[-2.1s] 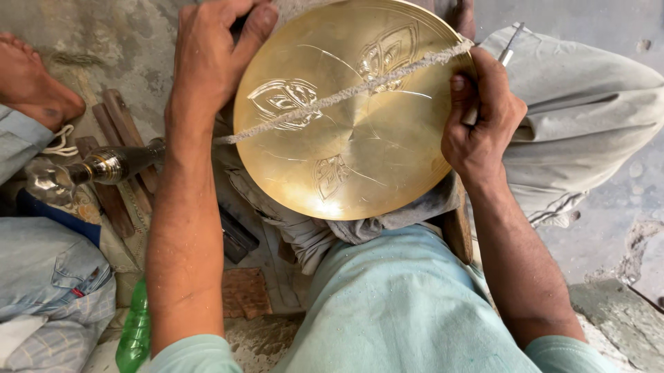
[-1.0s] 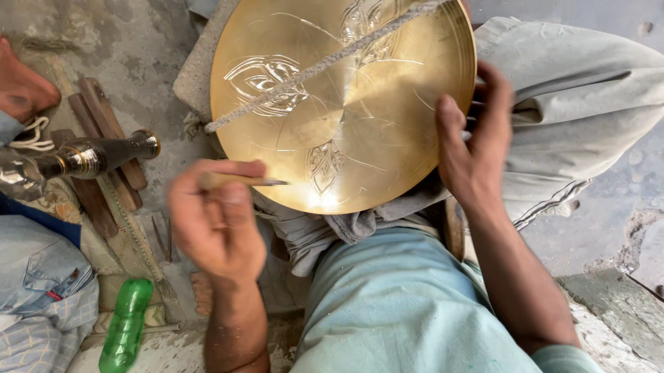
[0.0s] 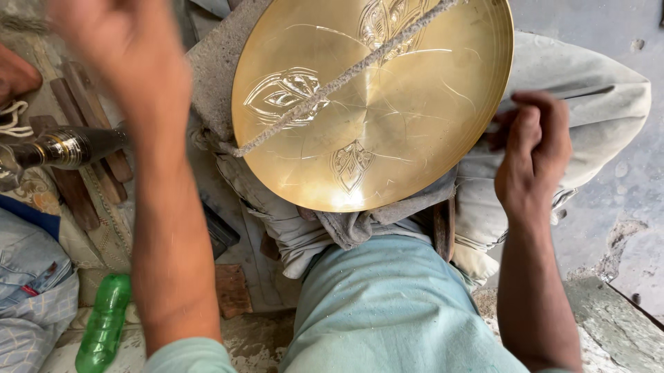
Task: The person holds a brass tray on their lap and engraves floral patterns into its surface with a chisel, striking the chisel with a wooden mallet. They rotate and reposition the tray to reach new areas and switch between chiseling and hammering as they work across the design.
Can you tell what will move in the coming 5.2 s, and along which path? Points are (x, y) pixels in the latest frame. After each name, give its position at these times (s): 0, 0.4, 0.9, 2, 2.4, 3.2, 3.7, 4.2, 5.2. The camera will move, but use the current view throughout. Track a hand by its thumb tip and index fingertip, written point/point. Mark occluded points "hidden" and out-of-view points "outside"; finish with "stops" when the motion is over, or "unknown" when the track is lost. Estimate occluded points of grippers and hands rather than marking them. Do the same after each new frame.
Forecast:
wooden-handled engraving chisel: (339, 145) (374, 130) (440, 160) (423, 157) (415, 150) (397, 155) (392, 153) (388, 154) (388, 158)
wooden stick mallet: (444, 228) (439, 217) (618, 193) (527, 195) (602, 167) (541, 165) (543, 159) (536, 157) (520, 159)
left hand: outside (396, 149)/(379, 97) (430, 163)/(455, 151) (416, 168)/(437, 149) (406, 161)/(422, 143) (391, 164)/(405, 142) (392, 165)/(401, 141) (389, 168)/(395, 143) (386, 171)/(396, 147)
right hand: (524, 109)/(513, 109) (432, 206)/(469, 161) (521, 206)/(562, 179) (500, 213)/(525, 183) (509, 192)/(539, 162) (518, 173)/(529, 136) (517, 171)/(525, 135) (513, 179)/(522, 139) (499, 186)/(514, 145)

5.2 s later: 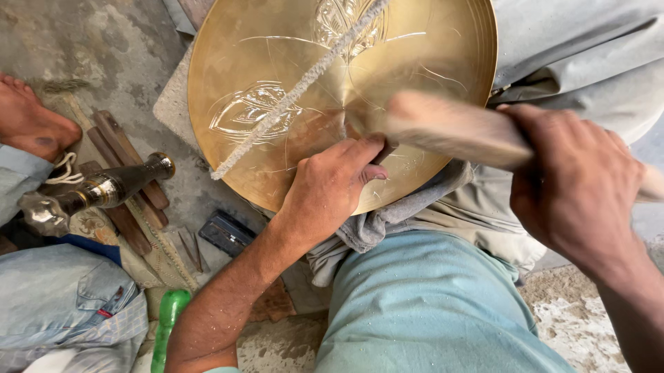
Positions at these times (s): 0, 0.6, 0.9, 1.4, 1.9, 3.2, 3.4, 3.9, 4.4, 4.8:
wooden-handled engraving chisel: (380, 154) (382, 153) (384, 157) (386, 159) (389, 167) hidden hidden hidden hidden hidden
wooden-handled engraving chisel: hidden hidden hidden hidden hidden hidden hidden (247, 252) (347, 138) (383, 127)
wooden stick mallet: (514, 143) (508, 133) (508, 168) (501, 175) (527, 172) (606, 93) (622, 96) (629, 87) (618, 107) (650, 88)
left hand: (381, 169)/(385, 141) (378, 168)/(385, 144) (378, 170)/(386, 149) (375, 169)/(385, 153) (374, 179)/(392, 159) (286, 194)/(273, 175) (288, 212)/(274, 194) (250, 238)/(242, 237) (379, 152)/(353, 144) (405, 148)/(380, 107)
right hand: (520, 165)/(528, 115) (521, 173)/(524, 131) (518, 192)/(526, 145) (511, 207)/(530, 158) (507, 218)/(531, 176) (561, 125)/(608, 105) (568, 126)/(614, 110) (574, 123)/(619, 112) (567, 133)/(615, 114) (571, 137)/(634, 103)

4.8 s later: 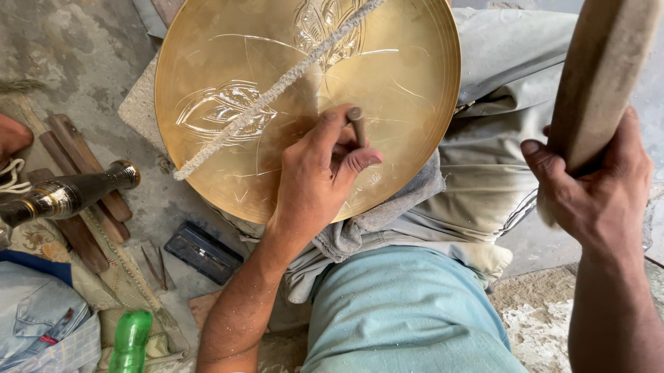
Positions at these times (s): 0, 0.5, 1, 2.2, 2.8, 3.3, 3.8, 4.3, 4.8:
wooden-handled engraving chisel: (359, 133) (368, 137) (370, 137) (390, 146) (403, 167) (405, 182) (356, 149) (366, 158) (373, 156)
wooden stick mallet: (589, 104) (524, 77) (559, 66) (528, 143) (510, 186) (512, 200) (533, 153) (467, 141) (478, 162)
left hand: (380, 154)/(356, 114) (381, 151)/(368, 124) (383, 153)/(370, 125) (385, 159)/(395, 130) (387, 175)/(406, 151) (380, 183)/(402, 172) (369, 170)/(352, 134) (371, 176)/(365, 143) (364, 170)/(375, 146)
right hand: (527, 146)/(577, 116) (556, 99)/(565, 55) (545, 108)/(546, 39) (523, 166)/(549, 125) (497, 210)/(525, 179) (490, 226)/(511, 194) (507, 186)/(546, 141) (504, 160)/(513, 109) (497, 192)/(511, 145)

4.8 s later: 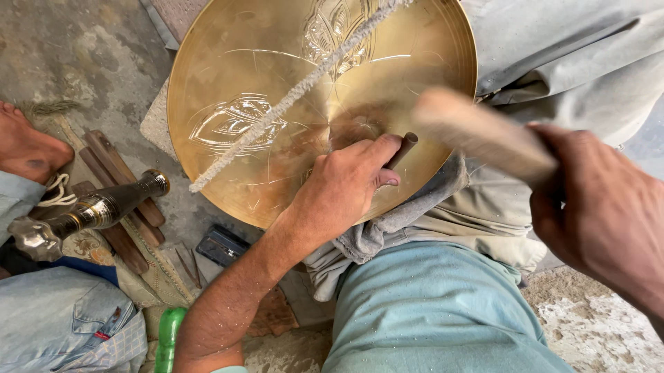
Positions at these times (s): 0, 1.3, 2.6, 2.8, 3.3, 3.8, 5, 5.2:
wooden-handled engraving chisel: (396, 155) (415, 179) (329, 181) (345, 156) (408, 137) (417, 138) (434, 157) (435, 162)
wooden stick mallet: (514, 153) (503, 212) (540, 11) (548, 34) (614, 78) (549, 89) (625, 139) (575, 163)
left hand: (387, 170)/(398, 145) (396, 194)/(415, 172) (350, 179)/(336, 170) (372, 164)/(355, 151) (425, 154)/(405, 112) (429, 157)/(417, 117) (420, 164)/(438, 138) (420, 166)/(440, 141)
right hand: (537, 186)/(552, 133) (515, 244)/(538, 200) (505, 54)/outside (499, 83)/(556, 43) (591, 126)/(631, 59) (605, 107)/(584, 52) (573, 198)/(593, 148) (561, 203)/(581, 159)

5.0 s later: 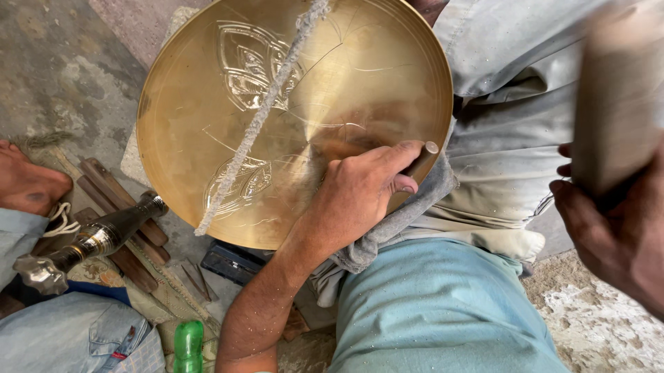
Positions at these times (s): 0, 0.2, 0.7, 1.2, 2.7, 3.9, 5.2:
wooden-handled engraving chisel: (416, 166) (418, 171) (420, 177) (420, 185) (363, 140) (376, 140) (426, 148)
wooden stick mallet: (614, 130) (566, 155) (603, 143) (588, 170) (572, 80) (523, 80) (616, 112)
left hand: (403, 173)/(418, 147) (403, 176)/(420, 149) (404, 186)/(422, 164) (401, 192)/(429, 171) (385, 146)/(359, 120) (396, 150)/(374, 123) (416, 161)/(432, 127)
right hand: (565, 193)/(582, 142) (555, 197)/(572, 151) (540, 203)/(567, 159) (529, 208)/(567, 168) (578, 126)/(619, 58) (615, 74)/(563, 10) (577, 165)/(614, 114)

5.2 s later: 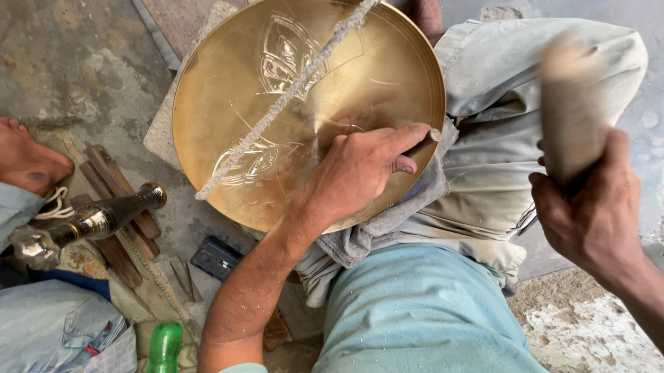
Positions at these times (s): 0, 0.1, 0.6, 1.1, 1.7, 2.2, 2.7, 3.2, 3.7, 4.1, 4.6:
wooden-handled engraving chisel: (417, 148) (417, 150) (378, 151) (378, 147) (397, 153) (407, 174) (406, 178) (377, 157) (386, 170) (397, 182) (397, 190)
wooden stick mallet: (571, 130) (533, 160) (504, 109) (502, 92) (548, 123) (516, 192) (530, 174) (505, 119) (497, 195) (516, 194) (487, 214)
left hand: (408, 160)/(423, 131) (407, 160)/(426, 131) (393, 161)/(383, 133) (391, 160)/(379, 127) (394, 167)/(403, 138) (398, 177)/(419, 156) (391, 183)/(411, 164) (379, 174)/(379, 145) (377, 179)/(392, 158) (379, 187)/(401, 163) (378, 199)/(400, 184)
right hand: (541, 173)/(569, 131) (543, 177)/(569, 135) (532, 139)/(521, 87) (548, 136)/(531, 75) (536, 174)/(555, 123) (525, 204)/(545, 167) (521, 201)/(541, 155) (525, 171)/(528, 109) (518, 219)/(533, 173) (506, 241)/(530, 195) (499, 234)/(519, 196)

